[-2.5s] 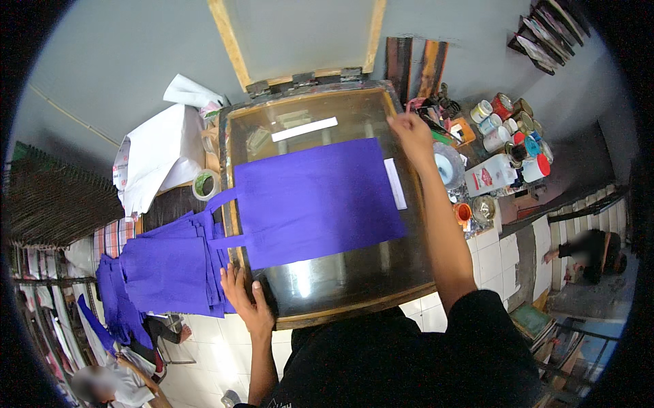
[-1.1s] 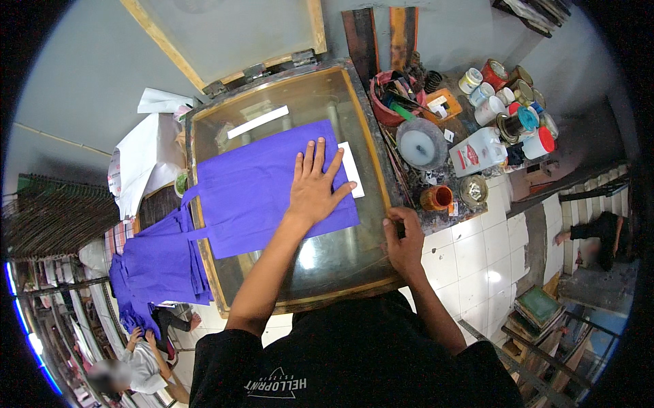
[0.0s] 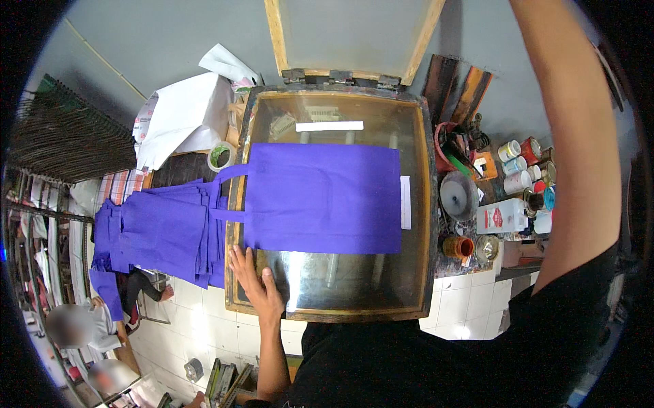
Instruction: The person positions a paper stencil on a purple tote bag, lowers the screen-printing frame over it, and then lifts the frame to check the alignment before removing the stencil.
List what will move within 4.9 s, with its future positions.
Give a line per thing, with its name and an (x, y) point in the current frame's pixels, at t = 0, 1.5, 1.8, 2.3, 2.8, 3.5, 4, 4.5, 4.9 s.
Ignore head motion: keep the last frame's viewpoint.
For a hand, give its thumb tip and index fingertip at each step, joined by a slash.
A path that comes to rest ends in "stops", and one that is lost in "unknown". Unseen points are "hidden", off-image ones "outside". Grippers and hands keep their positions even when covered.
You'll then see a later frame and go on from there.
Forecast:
wooden screen-printing frame: (349, 22) (352, 174) stops
left hand: (267, 267)/(247, 247) (272, 217)/(246, 198) (267, 219)/(245, 201) (266, 218)/(252, 202) (262, 220)/(253, 202) (261, 219)/(251, 203) (264, 218)/(250, 202) (327, 247)/(332, 226) (374, 273)/(370, 233)
right hand: outside (365, 276)/(380, 261) (393, 252)/(397, 242) (369, 260)/(383, 241) (373, 256)/(379, 245) (393, 173)/(384, 161) (386, 153)/(387, 144) (384, 166)/(390, 146) (383, 166)/(390, 147)

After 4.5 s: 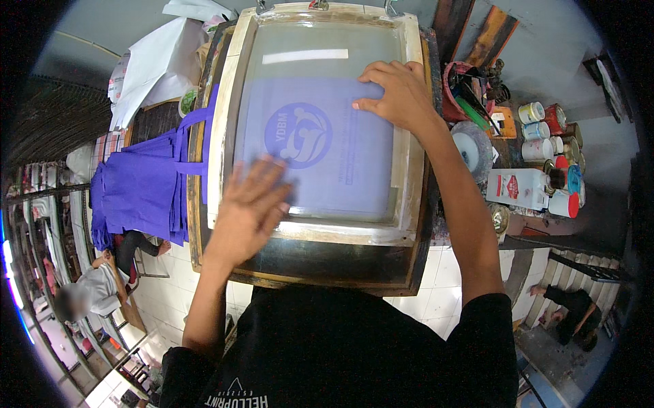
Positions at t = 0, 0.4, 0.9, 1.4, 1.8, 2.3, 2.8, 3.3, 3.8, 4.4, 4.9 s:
wooden screen-printing frame: (318, 119) (318, 119) (318, 119) (318, 119) (318, 119) (315, 117) (289, 88) outside outside outside (303, 95)
left hand: (283, 209)/(290, 183) (343, 239)/(339, 189) (339, 249)/(344, 200) (329, 237)/(337, 190) (332, 238)/(335, 194) (287, 238)/(287, 217) (326, 252)/(330, 225) (389, 169)/(387, 124) (386, 167)/(386, 119) (393, 167)/(391, 118) (197, 191)/(203, 177)
right hand: (356, 106)/(364, 82) (355, 106)/(363, 83) (355, 108)/(361, 85) (356, 108)/(362, 82) (361, 103)/(365, 84) (351, 243)/(357, 223) (395, 212)/(419, 167) unknown

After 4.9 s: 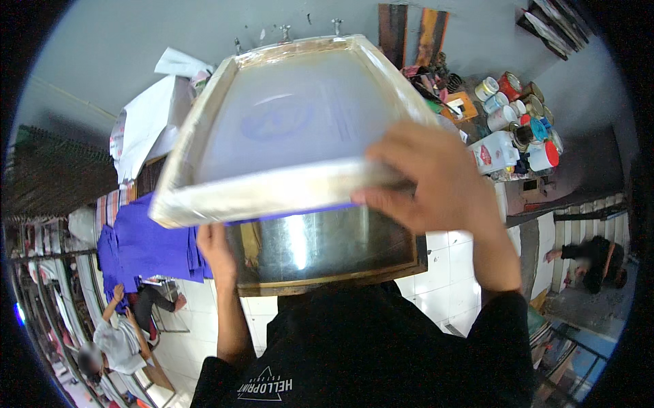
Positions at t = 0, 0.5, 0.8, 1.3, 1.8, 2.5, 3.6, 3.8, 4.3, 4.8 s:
wooden screen-printing frame: (294, 117) (307, 140) (307, 142) (308, 144) stops
left hand: (217, 215)/(220, 204) (250, 230)/(243, 212) (305, 246)/(303, 231) (332, 247)/(337, 216) (328, 243)/(337, 216) (327, 249)/(339, 218) (334, 246)/(340, 215) (348, 245)/(342, 212) (353, 249)/(341, 216) (354, 250)/(339, 216)
right hand: (362, 197)/(379, 161) (353, 237)/(361, 215) (355, 240)/(360, 216) (367, 242)/(372, 217) (367, 228)/(369, 208) (354, 173)/(341, 155) (354, 99)/(343, 96) (349, 92)/(341, 91) (331, 95)/(332, 90) (332, 96)/(333, 91)

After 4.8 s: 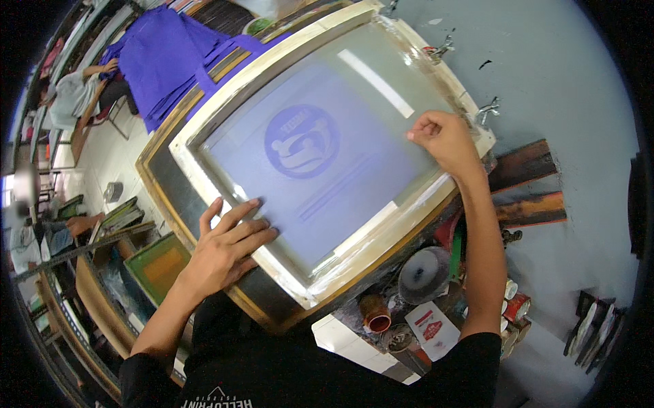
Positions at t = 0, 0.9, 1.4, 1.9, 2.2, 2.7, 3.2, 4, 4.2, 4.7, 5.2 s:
left hand: (254, 265)/(275, 231) (258, 255)/(270, 226) (257, 255)/(270, 226) (250, 261)/(265, 229) (249, 263)/(264, 229) (247, 263)/(264, 228) (303, 276)/(308, 210) (281, 255)/(301, 209) (283, 256)/(303, 212) (281, 257)/(303, 213) (287, 258)/(306, 218)
right hand: (411, 137)/(418, 134) (416, 133)/(429, 134) (417, 133)/(430, 135) (409, 137)/(423, 138) (407, 137)/(422, 137) (408, 133)/(422, 134) (386, 151)/(419, 133) stops

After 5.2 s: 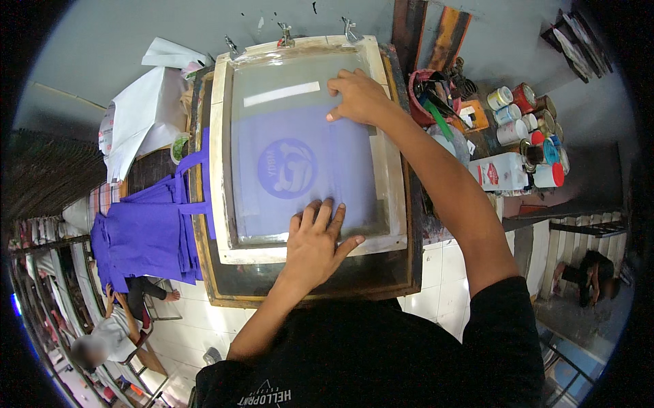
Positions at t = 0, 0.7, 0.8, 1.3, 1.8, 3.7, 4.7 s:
wooden screen-printing frame: (306, 147) (306, 147) (306, 147) (306, 147) (306, 144) outside outside
left hand: (359, 239)/(341, 206) (355, 237)/(341, 205) (356, 236)/(342, 205) (359, 232)/(347, 203) (318, 215)/(319, 195) (372, 183)/(366, 143) (371, 189)/(364, 140)
right hand: (332, 121)/(336, 97) (338, 122)/(336, 98) (337, 121)/(336, 98) (343, 113)/(343, 99) (352, 248)/(355, 228) unknown

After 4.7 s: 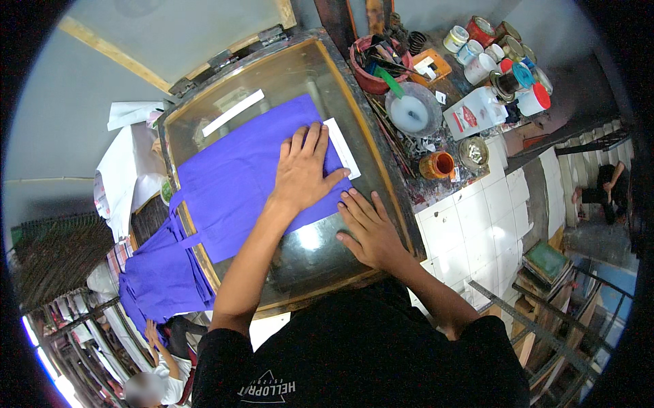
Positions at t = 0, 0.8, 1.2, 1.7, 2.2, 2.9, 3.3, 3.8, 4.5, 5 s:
left hand: (345, 172)/(322, 127) (346, 171)/(324, 127) (345, 172)/(322, 128) (347, 172)/(325, 128) (347, 172)/(324, 127) (345, 172)/(324, 128) (288, 166)/(269, 132) (292, 169)/(283, 132) (297, 172)/(287, 134) (296, 174)/(287, 137)
right hand: (339, 238)/(342, 206) (340, 238)/(342, 206) (340, 238)/(343, 206) (340, 238)/(342, 206) (341, 238)/(343, 207) (347, 166)/(335, 151) (348, 172)/(337, 150) (354, 173)/(341, 150) (223, 128)/(216, 132) (213, 134)/(208, 134)

